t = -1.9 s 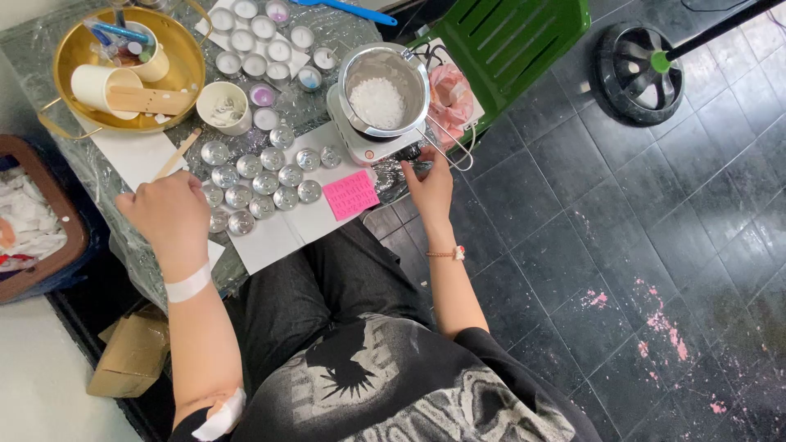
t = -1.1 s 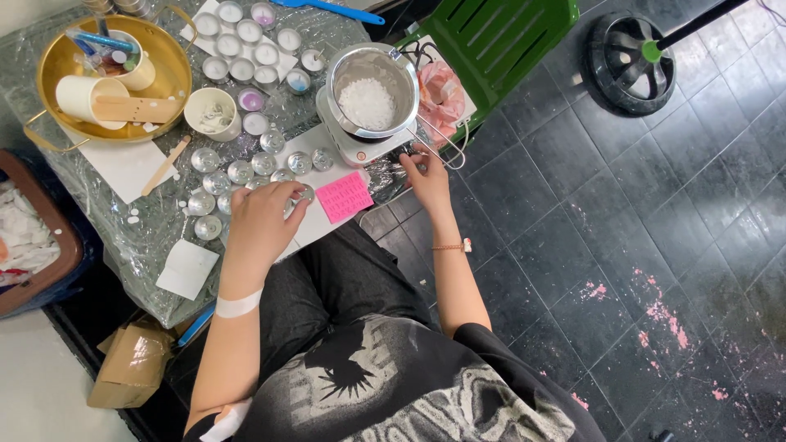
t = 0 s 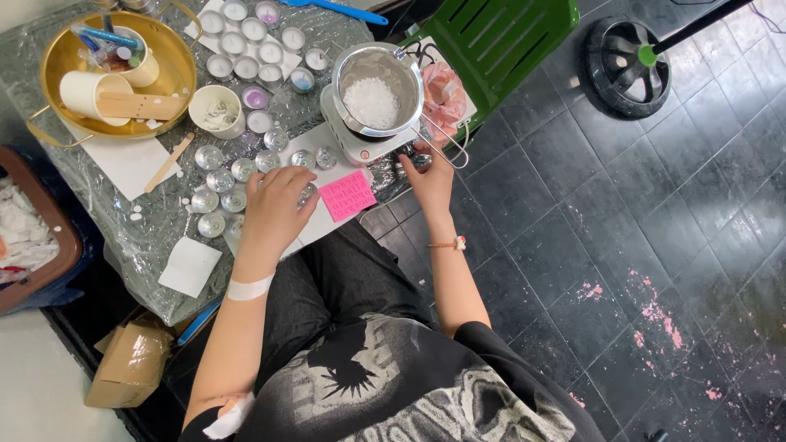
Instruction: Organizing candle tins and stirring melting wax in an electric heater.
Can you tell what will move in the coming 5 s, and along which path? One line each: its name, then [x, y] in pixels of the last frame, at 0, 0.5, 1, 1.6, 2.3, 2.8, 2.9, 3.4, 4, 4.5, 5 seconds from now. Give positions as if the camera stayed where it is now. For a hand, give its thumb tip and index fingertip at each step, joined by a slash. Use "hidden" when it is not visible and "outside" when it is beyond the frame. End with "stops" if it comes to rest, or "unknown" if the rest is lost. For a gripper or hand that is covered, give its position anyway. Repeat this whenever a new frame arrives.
left hand: [315, 195]/[313, 179] [302, 196]/[297, 178] [288, 196]/[283, 177] [202, 234]/[197, 227] [262, 196]/[257, 186] [265, 182]/[260, 174] [259, 184]/[255, 177] [224, 173]/[215, 164] [221, 167]/[216, 162] [228, 177]/[227, 168] [230, 174]/[231, 167]
right hand: [402, 158]/[418, 146] [406, 157]/[418, 149] [394, 175]/[410, 166] [283, 185]/[284, 175] [276, 173]/[276, 168] [274, 172]/[272, 167] [275, 174]/[272, 168] [277, 172]/[273, 168] [231, 165]/[231, 138] [239, 171]/[233, 169] [242, 166]/[233, 167]

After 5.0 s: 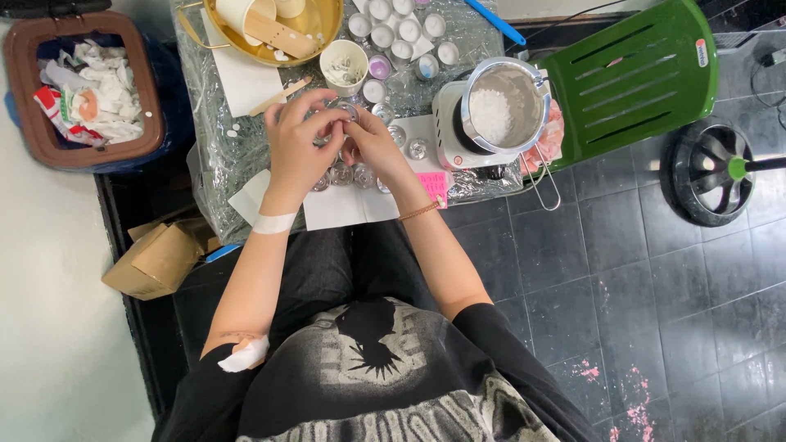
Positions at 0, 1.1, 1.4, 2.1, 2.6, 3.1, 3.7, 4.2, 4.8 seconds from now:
left hand: [341, 126]/[346, 120] [265, 146]/[271, 137] [284, 150]/[282, 147] [301, 126]/[287, 96] [340, 148]/[328, 112] [267, 113]/[263, 95] [348, 115]/[349, 94] [281, 107]/[294, 100] [365, 135]/[366, 130]
right hand: [343, 122]/[333, 119] [342, 146]/[337, 131] [337, 151]/[329, 138] [349, 134]/[343, 126] [349, 139]/[348, 140] [394, 127]/[392, 129] [444, 152]/[445, 150] [400, 133]/[396, 134] [378, 132]/[367, 144]

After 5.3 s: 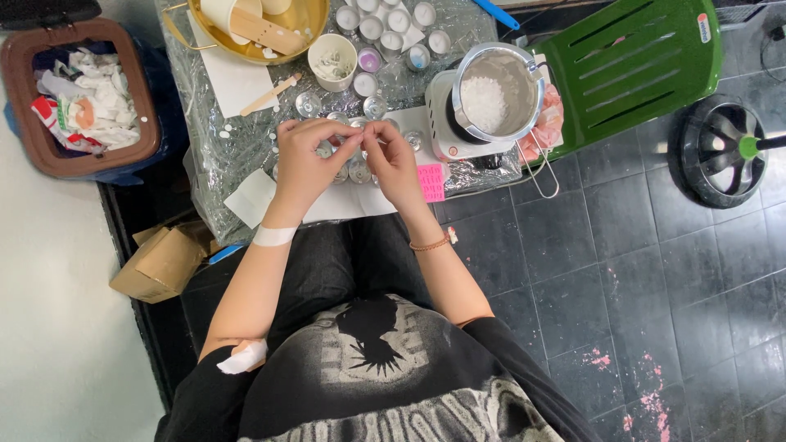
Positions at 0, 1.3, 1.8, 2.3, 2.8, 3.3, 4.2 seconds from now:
left hand: [358, 140]/[355, 139] [367, 154]/[371, 145] [368, 143]/[366, 142] [364, 151]/[358, 132] [358, 142]/[342, 119] [366, 146]/[351, 127] [367, 147]/[336, 118]
right hand: [366, 137]/[362, 137] [372, 145]/[373, 144] [372, 141]/[376, 142] [367, 152]/[375, 148] stops

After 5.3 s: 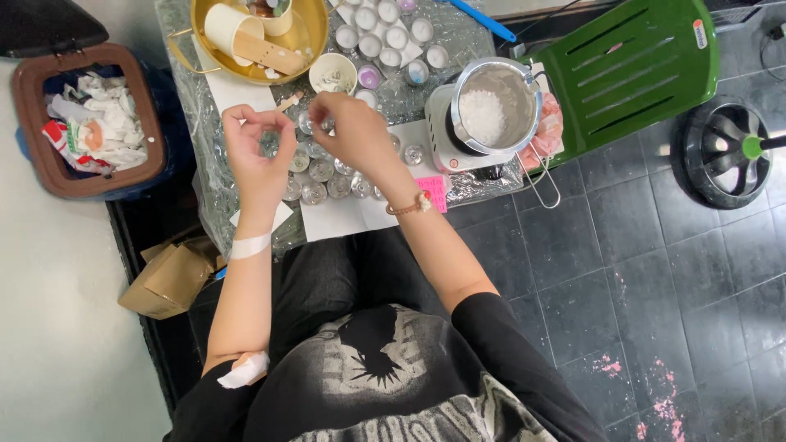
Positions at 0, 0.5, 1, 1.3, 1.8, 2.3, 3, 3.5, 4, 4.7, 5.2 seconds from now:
small aluminum candle tin: hidden hidden hidden hidden hidden outside outside [335, 127] [349, 146] [345, 147] [337, 145]
left hand: [295, 127]/[261, 119] [288, 119]/[256, 113] [293, 99]/[259, 93] [295, 55]/[264, 44] [302, 37]/[273, 28] [314, 13]/outside outside [313, 119]/[303, 96] [338, 139]/[331, 130] [335, 143]/[327, 136] [329, 153]/[316, 127]

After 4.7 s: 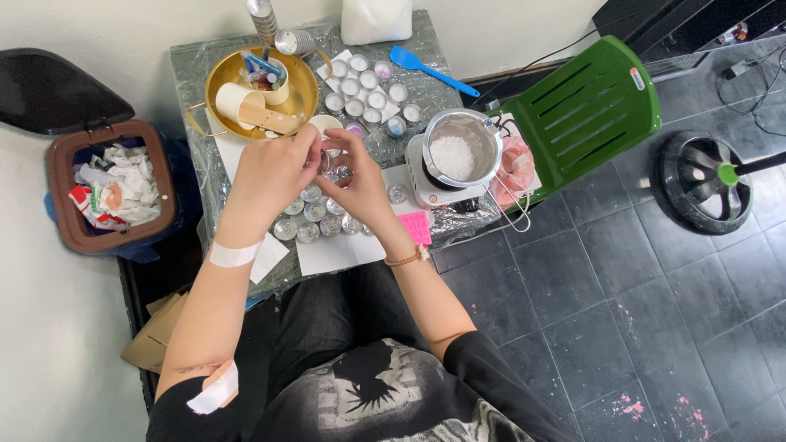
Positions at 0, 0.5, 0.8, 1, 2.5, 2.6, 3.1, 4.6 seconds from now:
small aluminum candle tin: [325, 160] [320, 160] [314, 162] [314, 178] [294, 184] [294, 185] [303, 162] [321, 177]
candle wick with metal tab: hidden hidden hidden hidden hidden hidden [316, 143] [322, 177]
left hand: [316, 155]/[308, 148] [312, 164]/[299, 143] [292, 174]/[299, 157] [307, 191]/[305, 171] [306, 200]/[287, 175] [307, 199]/[288, 174] [315, 178]/[295, 153] [332, 192]/[320, 164]
right hand: [315, 180]/[327, 131] [318, 179]/[332, 144] [317, 180]/[315, 166] [315, 193]/[314, 175] [334, 129]/[333, 130] [330, 129]/[331, 130] [316, 147]/[319, 143] [326, 185]/[325, 177]

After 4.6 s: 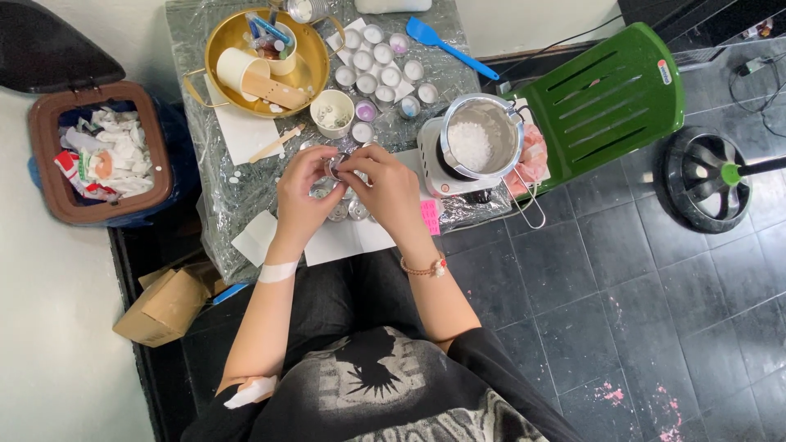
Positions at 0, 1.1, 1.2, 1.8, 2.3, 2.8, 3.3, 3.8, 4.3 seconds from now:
small aluminum candle tin: [334, 166] [339, 172] [339, 173] [337, 173] [333, 166] [324, 160] [265, 170] [272, 168] [263, 157]
left hand: [344, 182]/[334, 151] [349, 187]/[337, 155] [349, 188]/[338, 157] [347, 187]/[338, 158] [342, 184]/[329, 152] [338, 178]/[318, 140] [273, 183]/[258, 159] [269, 187]/[258, 148] [475, 228]/[477, 242]
right hand: [340, 176]/[340, 167] [346, 173]/[348, 166] [345, 173]/[347, 166] [343, 173]/[348, 157] [342, 173]/[348, 149] [349, 164]/[353, 136] [384, 200]/[387, 189] [415, 241]/[412, 229] [530, 44]/[534, 39]

